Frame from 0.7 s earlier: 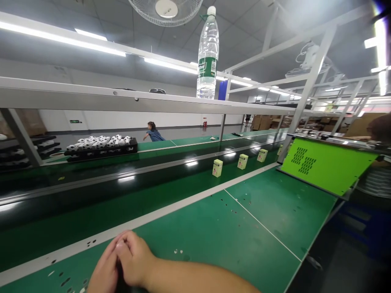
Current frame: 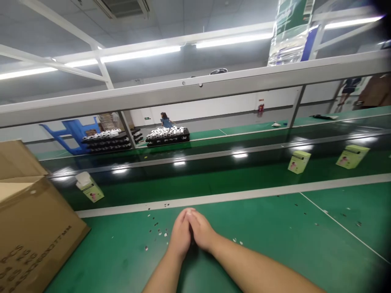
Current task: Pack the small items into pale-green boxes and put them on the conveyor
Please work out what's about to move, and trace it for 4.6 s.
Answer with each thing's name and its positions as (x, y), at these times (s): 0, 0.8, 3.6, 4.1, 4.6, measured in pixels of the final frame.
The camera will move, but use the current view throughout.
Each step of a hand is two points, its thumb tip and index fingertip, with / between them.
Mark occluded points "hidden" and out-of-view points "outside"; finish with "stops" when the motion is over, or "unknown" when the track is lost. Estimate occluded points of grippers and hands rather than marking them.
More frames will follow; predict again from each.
right hand: (188, 211)/(181, 221) (186, 214)/(179, 228) (211, 235)/(219, 243) (214, 239)/(222, 246) (220, 218)/(227, 227)

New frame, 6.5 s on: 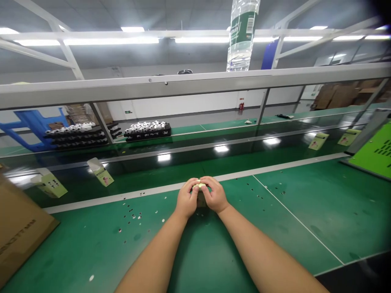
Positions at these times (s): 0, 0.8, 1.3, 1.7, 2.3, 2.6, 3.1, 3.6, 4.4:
small pale-green box: (200, 194) (202, 199) (204, 211) (220, 224) (227, 243) (218, 241) (196, 208) (213, 154) (249, 147)
small pale-green box: (102, 174) (102, 174) (102, 174) (102, 174) (102, 174) (102, 174) (102, 174) (157, 161) (190, 177)
left hand: (197, 186)/(200, 183) (192, 187)/(197, 187) (183, 193)/(190, 192) (189, 195)/(194, 195) (193, 200)/(194, 198) (192, 199)/(194, 198) (183, 192)/(181, 182) (158, 159)/(154, 158) (187, 176)/(191, 174)
right hand: (203, 186)/(199, 182) (201, 187)/(198, 189) (196, 193)/(194, 196) (201, 195)/(199, 198) (200, 200)/(198, 201) (202, 199)/(199, 200) (201, 204)/(199, 191) (217, 160)/(220, 151) (192, 175)/(187, 175)

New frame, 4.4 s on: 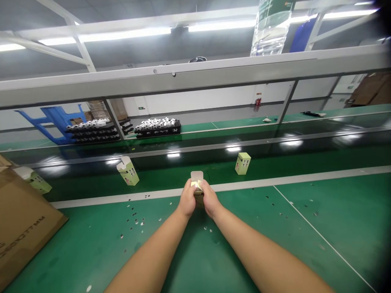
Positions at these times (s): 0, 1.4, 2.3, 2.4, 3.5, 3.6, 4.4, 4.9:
small pale-green box: (198, 191) (194, 198) (248, 170) stops
small pale-green box: (128, 173) (128, 173) (194, 189) (196, 191) (196, 199) (197, 199) (194, 200) (195, 201)
left hand: (195, 184)/(200, 181) (194, 186)/(196, 184) (198, 186)/(195, 177) (197, 186)/(197, 178) (190, 187)/(193, 188) stops

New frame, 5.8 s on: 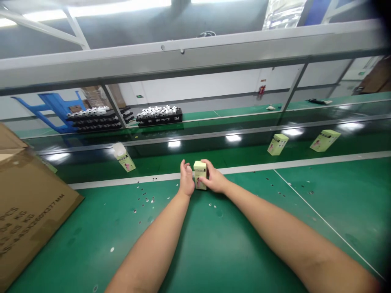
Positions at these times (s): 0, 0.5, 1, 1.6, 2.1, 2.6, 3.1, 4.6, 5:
small pale-green box: (200, 175) (218, 154) (328, 144) stops
small pale-green box: (125, 159) (125, 159) (138, 155) (223, 172) (223, 172) (222, 178) (224, 180) (239, 173) (236, 175)
left hand: (189, 168)/(185, 161) (183, 166)/(176, 159) (137, 152)/(133, 151) (199, 168)/(205, 163) (201, 170)/(203, 163) (204, 171)/(203, 170) (201, 168)/(203, 169) (196, 169)/(199, 167) (202, 175)/(206, 168)
right hand: (201, 178)/(201, 161) (218, 164)/(225, 146) (214, 172)/(219, 156) (214, 166)/(203, 167) (208, 168)/(205, 164) (209, 174)/(207, 168) (207, 171)/(207, 169) (200, 179)/(199, 163) (203, 178)/(202, 164)

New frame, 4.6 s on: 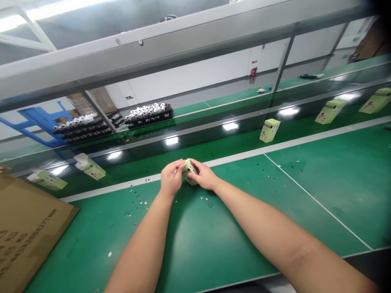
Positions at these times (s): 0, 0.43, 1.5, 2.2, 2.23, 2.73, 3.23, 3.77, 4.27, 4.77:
left hand: (183, 166)/(186, 163) (190, 171)/(192, 164) (189, 166)/(193, 163) (188, 169)/(191, 166) (188, 169)/(191, 166) (182, 167)/(186, 166) (185, 168)/(188, 164) (185, 169)/(186, 165) (183, 170)/(190, 169) (188, 166)/(189, 163)

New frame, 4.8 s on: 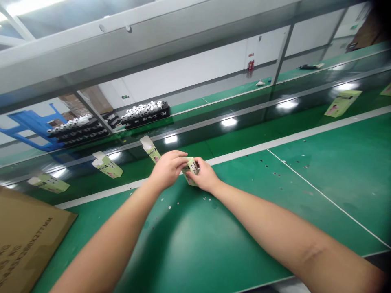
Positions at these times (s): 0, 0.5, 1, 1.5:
left hand: (189, 167)/(190, 164) (199, 178)/(190, 166) (200, 180)/(196, 169) (199, 179)/(196, 169)
right hand: (188, 173)/(192, 163) (191, 170)/(192, 172) stops

